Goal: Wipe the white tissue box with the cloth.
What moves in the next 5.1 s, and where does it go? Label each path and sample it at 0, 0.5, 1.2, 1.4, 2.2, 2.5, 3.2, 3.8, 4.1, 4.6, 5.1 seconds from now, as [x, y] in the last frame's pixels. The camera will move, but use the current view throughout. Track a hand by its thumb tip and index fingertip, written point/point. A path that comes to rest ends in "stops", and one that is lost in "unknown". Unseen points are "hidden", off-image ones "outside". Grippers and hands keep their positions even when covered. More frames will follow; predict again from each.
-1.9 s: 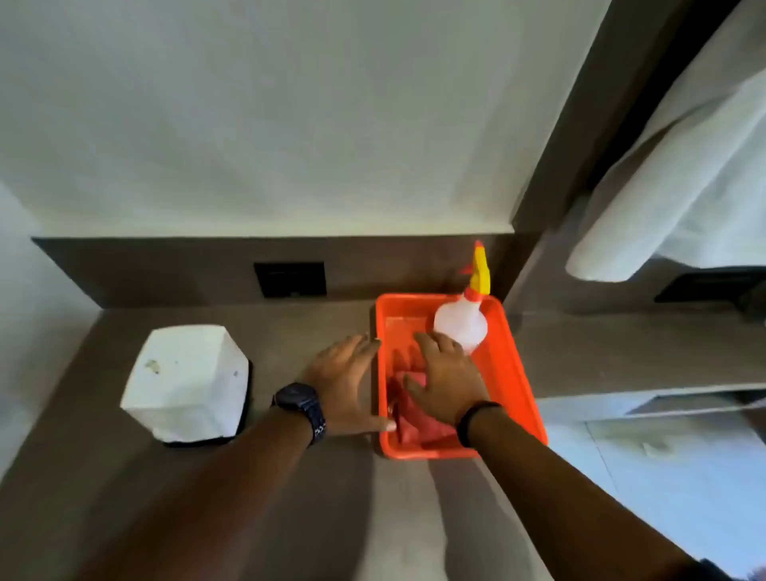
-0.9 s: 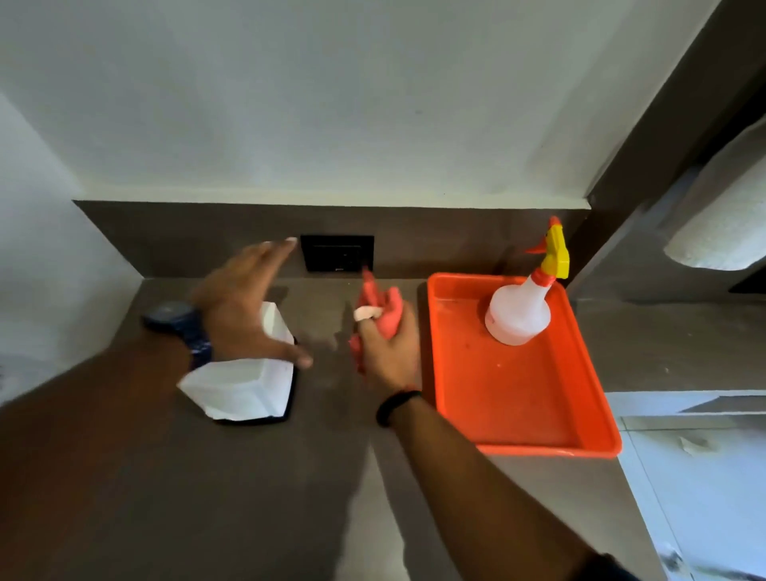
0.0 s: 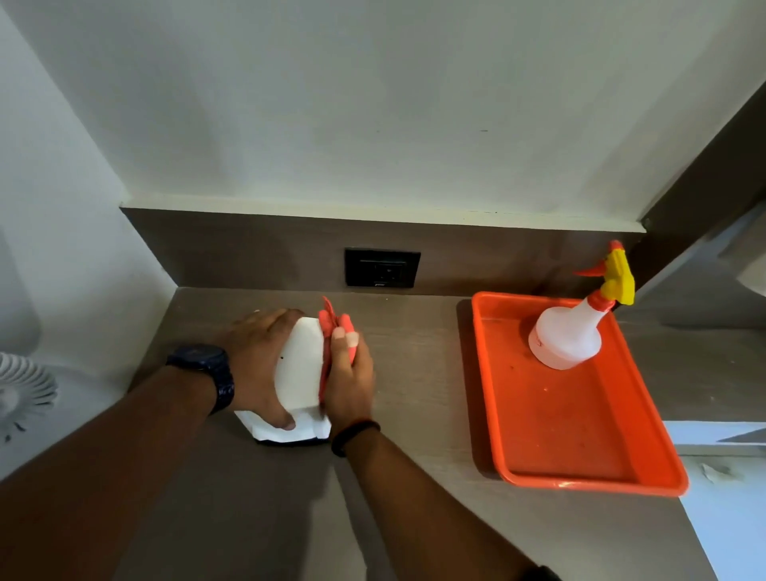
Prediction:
red cloth: [333, 341] [335, 354] [332, 337] [340, 349] [335, 378] [337, 342] [341, 366] [270, 346] [273, 346] [282, 345] [283, 349]
white tissue box: [290, 383] [284, 384] [280, 385] [282, 384] [280, 387] [279, 387] [282, 387] [254, 402] [255, 399] [255, 398] [267, 396]
left hand: [295, 426]/[302, 320] [296, 425]/[301, 319] [297, 423]/[302, 319] [298, 423]/[302, 311] [298, 423]/[301, 310] [298, 423]/[304, 312] [299, 421]/[300, 310] [279, 429]/[226, 295] [281, 392]/[244, 291] [291, 419]/[239, 292] [295, 415]/[240, 299]
right hand: [335, 327]/[330, 315] [335, 342]/[334, 331] [334, 323]/[339, 311] [340, 331]/[343, 325] [336, 366]/[343, 355] [336, 328]/[344, 320] [331, 343]/[344, 342] [253, 340]/[265, 321] [242, 383]/[250, 349] [252, 374]/[258, 347] [264, 377]/[259, 346]

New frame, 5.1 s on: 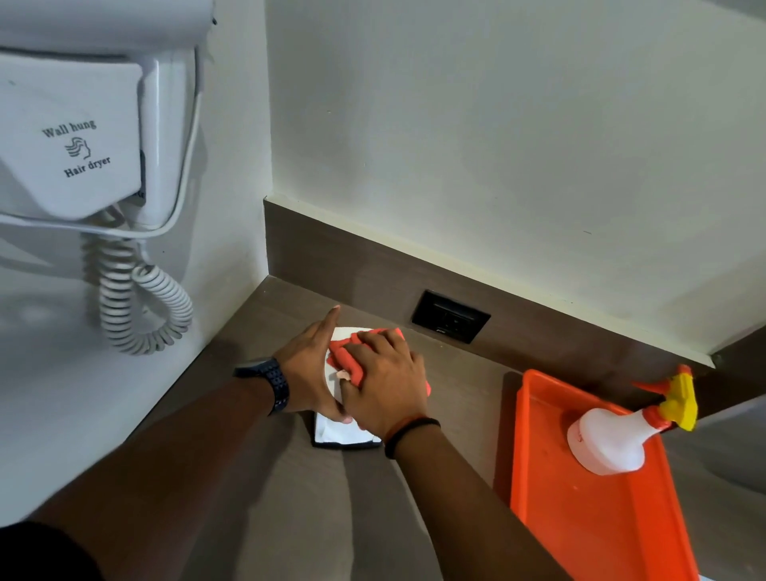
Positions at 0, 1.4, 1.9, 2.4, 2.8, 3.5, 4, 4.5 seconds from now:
red cloth: [363, 357] [456, 430] [403, 380] [390, 406] [384, 417] [378, 417] [378, 421] [382, 412]
white tissue box: [349, 391] [365, 403] [358, 396] [357, 394] [356, 394] [358, 396] [354, 397] [352, 397]
left hand: [351, 418]/[336, 303] [360, 455]/[391, 337] [363, 439]/[383, 344] [369, 442]/[385, 342] [355, 447]/[374, 345] stops
right hand: [343, 374]/[341, 347] [470, 414]/[470, 408] [404, 357]/[397, 350] [408, 383]/[399, 365] [401, 396]/[386, 382] [400, 391]/[382, 381] [401, 384]/[380, 385] [398, 363]/[378, 368]

